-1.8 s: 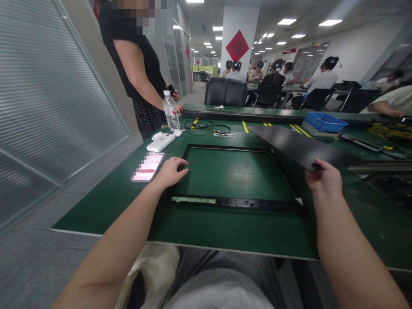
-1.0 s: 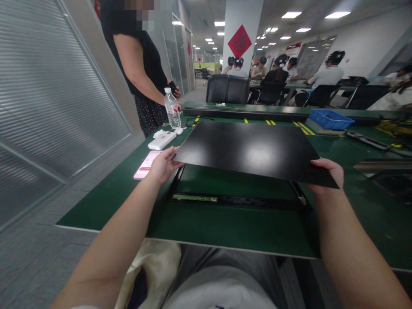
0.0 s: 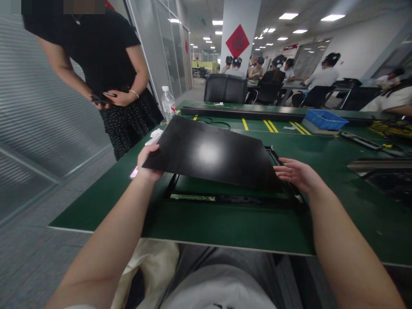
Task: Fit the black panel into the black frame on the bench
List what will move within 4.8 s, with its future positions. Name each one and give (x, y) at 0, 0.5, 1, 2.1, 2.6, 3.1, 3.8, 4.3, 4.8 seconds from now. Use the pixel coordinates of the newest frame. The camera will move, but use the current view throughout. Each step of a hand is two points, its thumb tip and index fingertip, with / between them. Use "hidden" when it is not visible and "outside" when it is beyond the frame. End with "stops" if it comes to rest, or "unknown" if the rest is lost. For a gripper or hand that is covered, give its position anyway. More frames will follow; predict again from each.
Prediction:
flat black panel: (216, 154) (221, 157) (227, 159) (228, 162) stops
left hand: (161, 146)/(170, 136) (170, 150)/(178, 138) (176, 153)/(182, 142) (183, 158)/(187, 150) stops
right hand: (283, 167)/(280, 160) (288, 167)/(283, 160) (288, 166)/(287, 163) (289, 167)/(287, 166) (288, 167)/(286, 166) (287, 168)/(286, 167) stops

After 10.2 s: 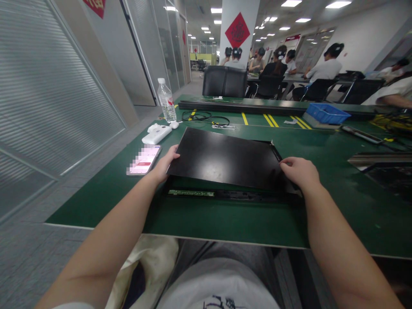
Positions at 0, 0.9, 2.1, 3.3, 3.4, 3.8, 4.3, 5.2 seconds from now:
left hand: (179, 155)/(184, 146) (180, 149)/(183, 149) (183, 160)/(183, 163) (183, 163)/(183, 164) (182, 163)/(183, 163) (182, 163)/(183, 163) (182, 163)/(183, 162) (189, 168)/(187, 158)

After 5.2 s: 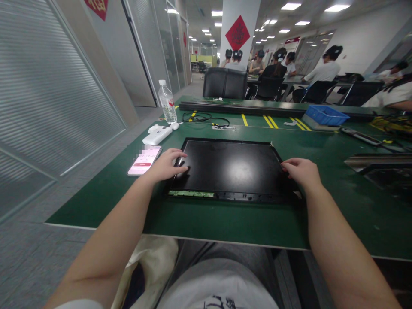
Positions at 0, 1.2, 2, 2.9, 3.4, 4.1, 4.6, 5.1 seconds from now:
left hand: (189, 168)/(187, 159) (185, 189)/(196, 167) stops
right hand: (284, 165)/(281, 167) (284, 165)/(281, 166) (284, 166)/(281, 167) (284, 166)/(281, 167) (285, 166)/(281, 167) (284, 165)/(282, 166) (268, 171)/(263, 165) (271, 170)/(266, 167)

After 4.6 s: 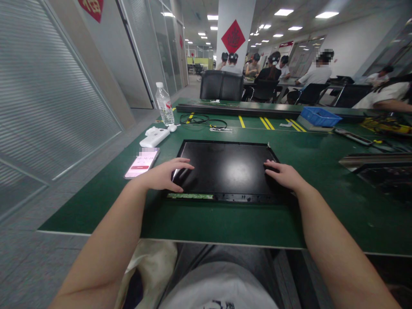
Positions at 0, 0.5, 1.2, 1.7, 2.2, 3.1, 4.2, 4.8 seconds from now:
left hand: (183, 190)/(193, 170) (183, 190)/(193, 172) (183, 167)/(180, 158) (176, 166)/(176, 164) (175, 164)/(181, 160) (177, 154)/(176, 149) (186, 157)/(181, 154) (178, 150)/(177, 148)
right hand: (266, 172)/(261, 166) (268, 170)/(263, 168) (281, 166)/(278, 164) (276, 170)/(276, 166) (277, 170)/(275, 166) (276, 169)/(276, 166) stops

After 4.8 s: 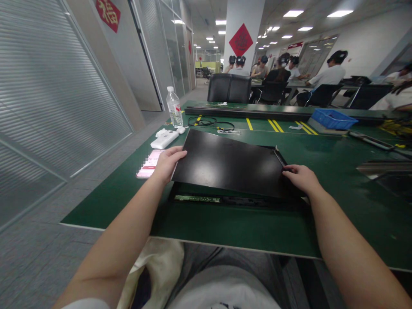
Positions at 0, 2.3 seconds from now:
left hand: (188, 152)/(186, 149) (180, 147)/(185, 154)

